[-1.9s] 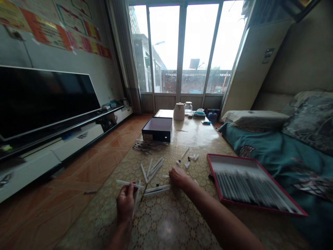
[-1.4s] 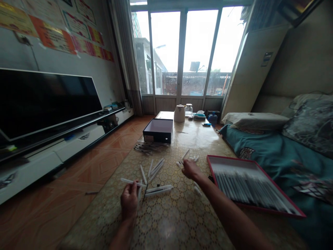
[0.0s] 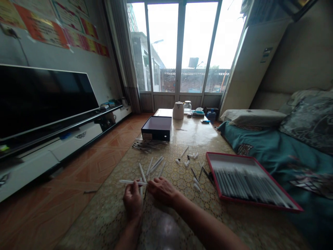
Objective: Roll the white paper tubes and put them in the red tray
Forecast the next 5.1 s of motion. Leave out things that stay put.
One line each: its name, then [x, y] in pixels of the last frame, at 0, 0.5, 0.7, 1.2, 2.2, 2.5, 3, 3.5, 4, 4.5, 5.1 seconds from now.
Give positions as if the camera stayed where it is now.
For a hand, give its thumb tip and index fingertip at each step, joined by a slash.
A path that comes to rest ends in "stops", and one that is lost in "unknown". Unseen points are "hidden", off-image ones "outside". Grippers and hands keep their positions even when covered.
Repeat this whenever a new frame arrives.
white pen tube: [133, 183] [130, 184] [128, 185] [142, 178] [142, 177] [144, 177] [140, 180] [153, 180] [163, 195] [165, 194] [166, 198]
thin dark pen refill: hidden hidden hidden hidden hidden hidden hidden [197, 173] [192, 191] [190, 191] [179, 194]
left hand: [136, 181]/[138, 181] [132, 182]/[134, 183] [131, 183]/[133, 183] [145, 178]/[147, 179] [147, 178]/[149, 179] [148, 179]/[150, 180] [142, 178]/[145, 180] [157, 180]/[157, 181] [167, 195]/[165, 194] [168, 194]/[166, 194] [169, 198]/[168, 197]
right hand: [150, 192]/[151, 191] [146, 192]/[148, 192] [158, 182]/[157, 182] [181, 166]/[177, 165] [160, 166]/[158, 168] [173, 163]/[170, 163] [181, 199]/[176, 198] [199, 181]/[198, 182] [198, 190]/[196, 189] [197, 190]/[195, 189] [186, 200]/[183, 196]

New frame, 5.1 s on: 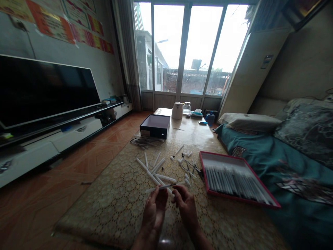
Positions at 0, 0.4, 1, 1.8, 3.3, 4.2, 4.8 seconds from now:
white pen tube: [158, 188] [150, 181] [151, 180] [158, 182] [161, 185] stops
left hand: [160, 189]/[159, 187] [154, 182]/[154, 180] [153, 182]/[153, 179] [161, 183]/[161, 181] [163, 185]/[164, 183] stops
right hand: [175, 190]/[173, 187] [191, 177]/[189, 176] [185, 157]/[182, 157] [181, 178]/[180, 178] [176, 189]/[175, 188] [176, 188]/[175, 190] [178, 187]/[174, 195]

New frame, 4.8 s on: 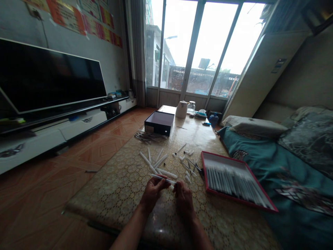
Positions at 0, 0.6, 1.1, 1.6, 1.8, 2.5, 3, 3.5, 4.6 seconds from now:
white pen tube: [163, 179] [163, 179] [163, 179] [163, 179] [164, 179] [164, 179] [162, 178] [162, 179] [189, 175]
left hand: [165, 180]/[166, 178] [165, 180]/[166, 177] [165, 180]/[165, 178] [165, 180]/[166, 178] [165, 180]/[166, 178] [165, 179]/[165, 178] [165, 179]/[165, 178] [164, 179]/[164, 179] [172, 156]/[176, 155]
right hand: [179, 183]/[175, 189] [177, 184]/[174, 187] [178, 183]/[174, 192] [178, 183]/[175, 189] [178, 183]/[175, 191] [178, 183]/[174, 191] [176, 184]/[174, 189] [175, 187]/[172, 188] [190, 183]/[187, 184]

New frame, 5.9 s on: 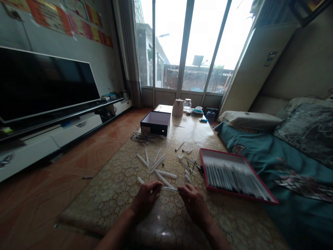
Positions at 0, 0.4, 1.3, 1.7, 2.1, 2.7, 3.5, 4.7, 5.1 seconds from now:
white pen tube: [169, 188] [171, 187] [173, 190] [178, 191] [183, 193] [253, 176] [256, 181] stops
white pen tube: [141, 181] [141, 181] [141, 181] [141, 181] [141, 181] [141, 181] [141, 181] [151, 184] [152, 182]
thin dark pen refill: hidden hidden hidden hidden hidden hidden hidden [189, 167] [179, 182]
left hand: [161, 188]/[165, 188] [162, 188]/[167, 188] [165, 191]/[167, 194] [168, 191]/[171, 194] unknown
right hand: [182, 192]/[178, 192] [183, 192]/[179, 192] [183, 194]/[180, 194] [184, 193]/[181, 198] [187, 198]/[185, 203] [251, 180]/[252, 180] [221, 161]/[220, 159] [192, 170]/[191, 171] [187, 189]/[184, 187]

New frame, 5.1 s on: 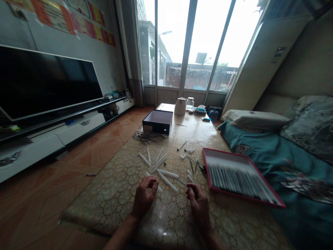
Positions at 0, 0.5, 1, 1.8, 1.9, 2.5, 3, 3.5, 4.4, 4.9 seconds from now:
white pen tube: [154, 182] [155, 178] [156, 179] [156, 182] [159, 183] [154, 177] [150, 177] [165, 185] stops
thin dark pen refill: [182, 183] [180, 186] [179, 189] [178, 190] [178, 191] hidden hidden hidden hidden hidden
small dark pen tip: [165, 164] [165, 164] [165, 164] [165, 164] [165, 164] [165, 164] [167, 162] [180, 186] [180, 186] hidden
left hand: [157, 183]/[158, 182] [159, 175]/[140, 163] [155, 175]/[140, 169] [160, 179]/[159, 179] [162, 181]/[162, 181] [153, 179]/[154, 177] [150, 179]/[151, 177] [167, 184]/[166, 182] stops
right hand: [189, 189]/[186, 187] [190, 193]/[187, 190] [189, 195]/[185, 192] [190, 197]/[189, 199] [188, 197]/[187, 198] [177, 167]/[174, 168] [168, 164]/[167, 164] [182, 187]/[182, 186] [181, 188]/[180, 186] [181, 188]/[179, 188]

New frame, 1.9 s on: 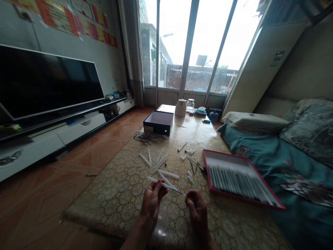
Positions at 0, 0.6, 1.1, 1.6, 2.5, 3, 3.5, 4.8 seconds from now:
white pen tube: [160, 183] [155, 178] [151, 179] [165, 185] [165, 185] stops
small dark pen tip: [166, 165] [166, 165] [168, 163] [180, 187] [180, 187] hidden hidden hidden
left hand: [163, 181]/[163, 182] [154, 179]/[155, 178] [151, 179]/[152, 177] [167, 184]/[166, 182] stops
right hand: [188, 198]/[187, 199] [178, 168]/[175, 169] [168, 165]/[168, 165] [183, 188]/[182, 186] [182, 189]/[180, 187] [182, 188]/[180, 189] [182, 189]/[180, 189] [183, 188]/[181, 197]

